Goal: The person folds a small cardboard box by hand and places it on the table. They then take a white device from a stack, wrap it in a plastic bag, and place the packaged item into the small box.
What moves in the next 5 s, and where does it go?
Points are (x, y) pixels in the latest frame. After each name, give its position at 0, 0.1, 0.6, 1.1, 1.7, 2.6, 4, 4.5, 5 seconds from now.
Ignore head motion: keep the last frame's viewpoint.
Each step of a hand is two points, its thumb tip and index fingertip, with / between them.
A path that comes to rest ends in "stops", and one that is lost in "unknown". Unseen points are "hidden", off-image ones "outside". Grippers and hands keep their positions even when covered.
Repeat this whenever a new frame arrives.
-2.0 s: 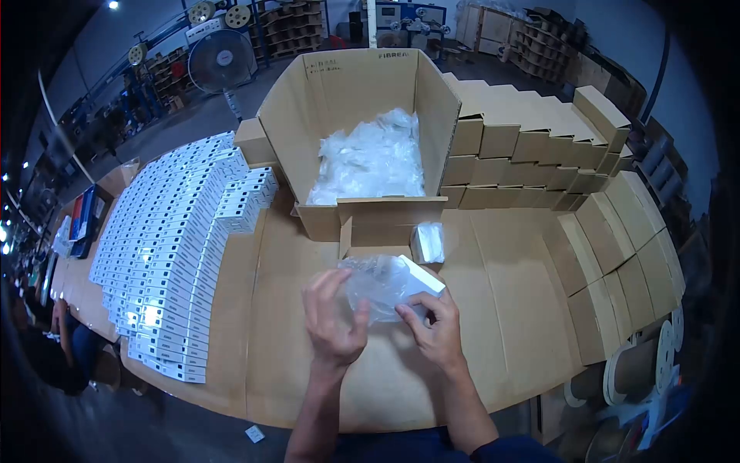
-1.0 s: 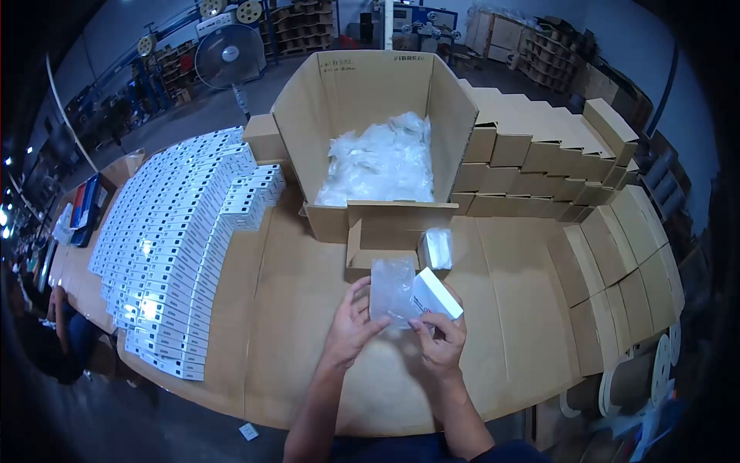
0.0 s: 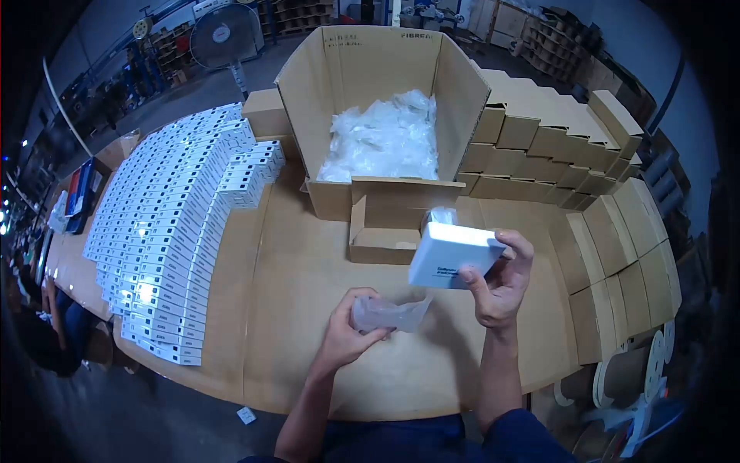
small white device box: (453, 257) (440, 265) (433, 270) (399, 281) (374, 286) (382, 312) (386, 312) (387, 297) (431, 217)
clear plastic bag: (390, 314) (389, 312) (386, 313) (388, 315) (376, 315) (382, 305) (386, 313) (384, 299) (431, 217)
left hand: (392, 329)/(378, 297) (392, 329)/(379, 297) (390, 328)/(378, 301) (394, 328)/(377, 301) (350, 301)/(362, 284) (370, 309)/(370, 289) (377, 321)/(371, 289) (377, 312)/(369, 277) (361, 282)/(359, 244)
right hand: (459, 272)/(494, 234) (444, 281)/(480, 237) (438, 282)/(463, 246) (417, 282)/(404, 277) (407, 278)/(405, 246) (408, 294)/(405, 290) (401, 319)/(398, 301) (413, 309)/(411, 301) (436, 239)/(441, 233)

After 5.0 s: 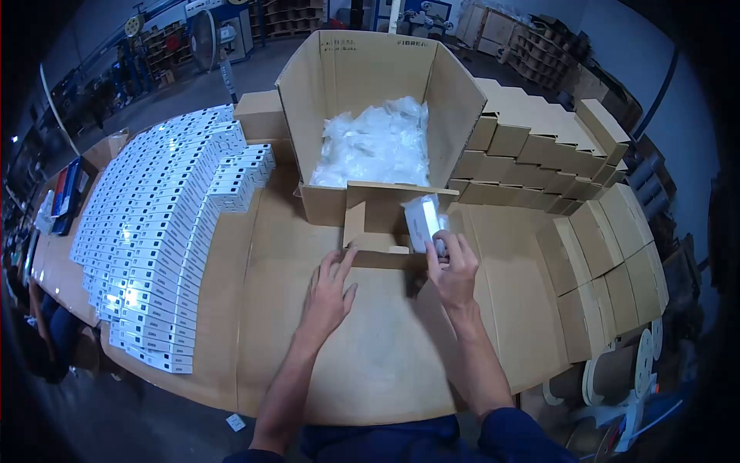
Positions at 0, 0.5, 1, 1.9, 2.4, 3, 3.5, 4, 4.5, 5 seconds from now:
small white device box: hidden hidden hidden (222, 199) (230, 195) (425, 122) (428, 123) (414, 121) (428, 137) (446, 186)
clear plastic bag: hidden hidden hidden hidden hidden hidden (371, 127) (376, 127) (399, 135) (383, 201)
left hand: (356, 287)/(354, 249) (356, 286)/(348, 251) (298, 283)/(282, 247) (225, 217)/(220, 197) (236, 227)/(234, 208) (365, 137)/(359, 124) (365, 131)/(357, 119) (353, 111)/(353, 108) (359, 121)/(356, 81) (379, 211)/(369, 202)
right hand: (431, 244)/(436, 238) (420, 239)/(426, 240) (403, 251)/(405, 231) (247, 198)/(238, 179) (242, 212)/(239, 190) (423, 141)/(412, 129) (401, 136)/(414, 125) (397, 130)/(398, 138) (418, 132)/(409, 143) (443, 199)/(428, 189)

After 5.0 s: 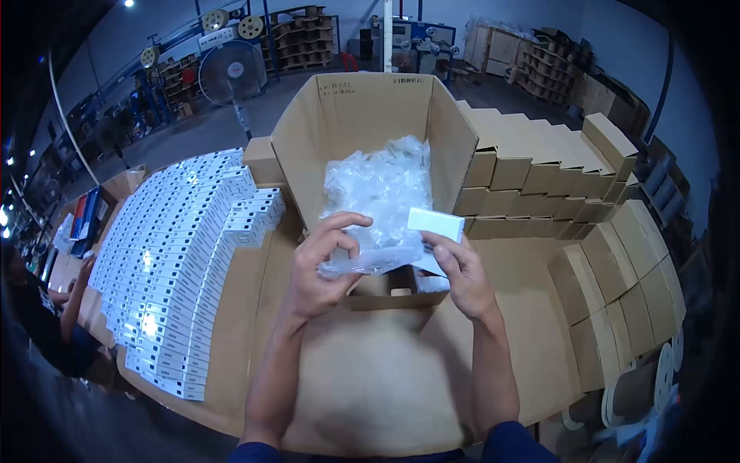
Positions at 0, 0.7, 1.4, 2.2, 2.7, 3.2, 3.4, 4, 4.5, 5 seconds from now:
small white device box: (436, 235) (402, 337) (414, 353) (413, 358) (424, 342) (453, 322) (445, 327) (394, 333) (380, 330) (380, 327)
clear plastic bag: (372, 255) (363, 357) (387, 381) (378, 368) (374, 342) (384, 361) (388, 367) (378, 364) (382, 359) (371, 357)
left hand: (367, 265)/(357, 257) (324, 327)/(334, 333) (374, 370)/(373, 365) (368, 343)/(359, 332) (375, 353)/(357, 330) (386, 379)/(376, 354) (388, 384)/(378, 358) (385, 375)/(372, 350) (385, 371)/(367, 343) (377, 368)/(363, 345)
right hand: (431, 250)/(420, 238) (390, 358)/(397, 363) (400, 375)/(407, 377) (401, 376)/(404, 373) (407, 359)/(408, 360) (467, 333)/(472, 318) (449, 348)/(447, 344) (396, 359)/(404, 345) (404, 332)/(388, 315) (401, 323)/(416, 310)

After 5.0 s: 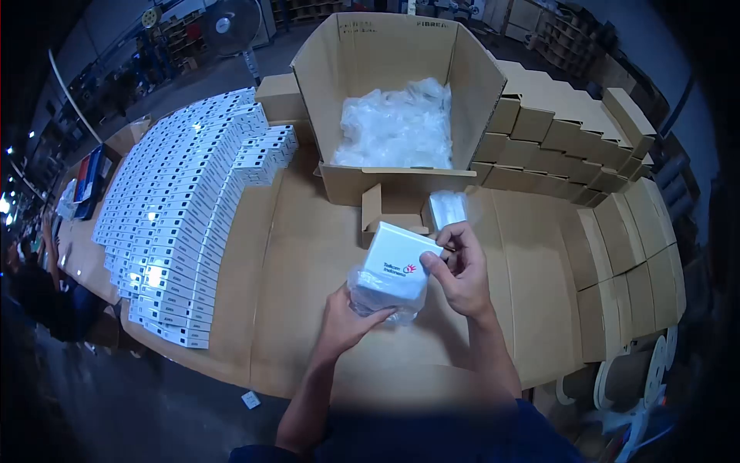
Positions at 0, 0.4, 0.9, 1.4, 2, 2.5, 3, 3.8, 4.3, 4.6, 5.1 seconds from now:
small white device box: (399, 262) (397, 279) (380, 289) (386, 300) (393, 299) (391, 301) (390, 300) (397, 278) (435, 202) (431, 206) (430, 208)
clear plastic bag: (386, 296) (395, 314) (385, 316) (386, 304) (393, 296) (391, 297) (390, 298) (392, 278) (434, 201) (431, 205) (430, 207)
left hand: (393, 308)/(378, 283) (364, 287)/(383, 285) (347, 281)/(365, 265) (351, 285)/(362, 258) (366, 286)/(365, 259) (368, 288)/(384, 289) (357, 281)/(368, 279) (382, 292)/(375, 256) (372, 271)/(366, 229) (372, 270)/(366, 230) (359, 271)/(352, 230)
right hand: (424, 257)/(439, 244) (412, 262)/(421, 252) (414, 271)/(410, 260) (417, 282)/(411, 283) (396, 301)/(403, 276) (407, 292)/(396, 284) (398, 312)/(393, 291) (423, 286)/(423, 276) (444, 226)/(450, 221) (435, 222)/(439, 214) (431, 225)/(436, 227)

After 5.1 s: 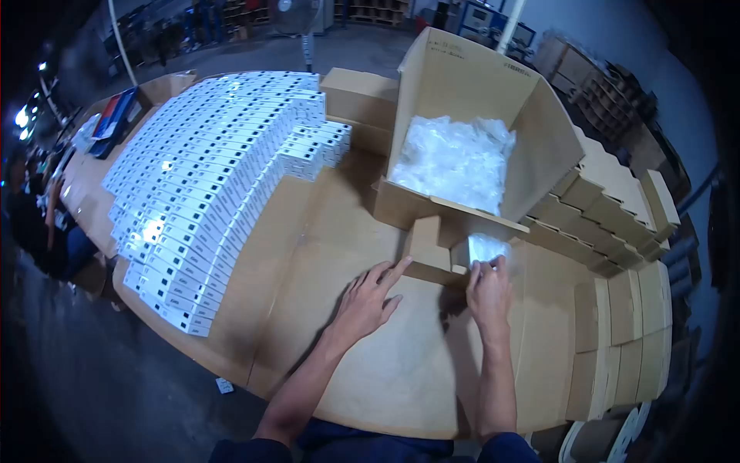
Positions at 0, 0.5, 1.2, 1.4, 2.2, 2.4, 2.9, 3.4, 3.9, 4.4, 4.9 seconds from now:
small white device box: hidden hidden (298, 175) (320, 178) (549, 179) (555, 177) (514, 220) (502, 302) (484, 333) (503, 333) (530, 318)
clear plastic bag: hidden hidden hidden hidden (447, 137) (470, 132) (474, 236) (472, 303) (441, 329) (465, 317) (448, 332)
left hand: (398, 298)/(405, 257) (304, 189)/(298, 154) (292, 190)/(294, 174) (312, 209)/(317, 192) (449, 146)/(446, 139) (465, 125)/(462, 119) (476, 193)/(474, 192) (473, 298)/(474, 286) (447, 280)/(430, 261) (434, 328)/(416, 309) (445, 354)/(439, 323)
right hand: (476, 269)/(479, 271) (338, 208)/(333, 186) (321, 178)/(325, 150) (325, 187)/(322, 169) (533, 199)/(532, 185) (533, 193)/(539, 172) (498, 255)/(501, 249) (474, 324)/(479, 321) (460, 348)/(463, 348) (472, 341)/(476, 339) (524, 338)/(538, 318)

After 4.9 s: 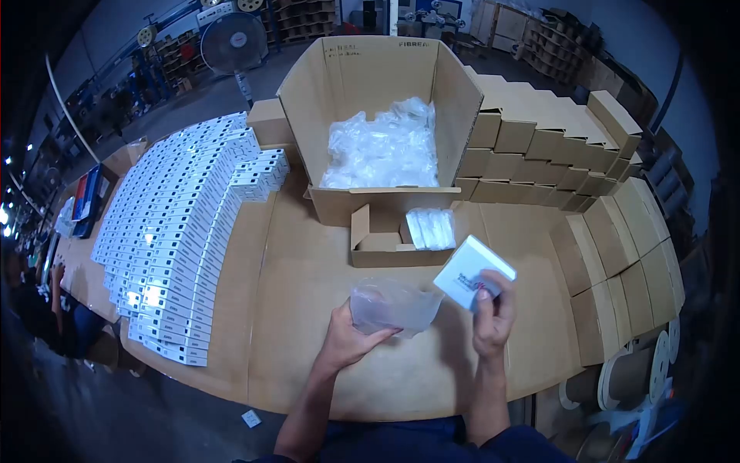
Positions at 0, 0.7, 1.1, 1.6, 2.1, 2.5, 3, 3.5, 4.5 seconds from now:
small white device box: (474, 274) (408, 277) (394, 284) (384, 292) (383, 309) (382, 316) (387, 319) (388, 315) (435, 263)
clear plastic bag: (394, 308) (395, 314) (393, 315) (384, 320) (383, 305) (382, 311) (384, 314) (386, 310) (433, 264)
left hand: (397, 329)/(382, 301) (400, 331)/(381, 298) (400, 327)/(383, 292) (357, 302)/(371, 293) (348, 299)/(356, 274) (351, 303)/(354, 278) (373, 309)/(379, 298) (359, 300)/(373, 300) (393, 290)/(389, 261)
right hand: (473, 295)/(485, 272) (435, 287)/(423, 282) (428, 279)/(405, 271) (413, 302)/(416, 291) (415, 299)/(416, 294) (403, 309)/(405, 301) (405, 309)/(405, 307) (396, 328)/(389, 308) (452, 272)/(456, 263)

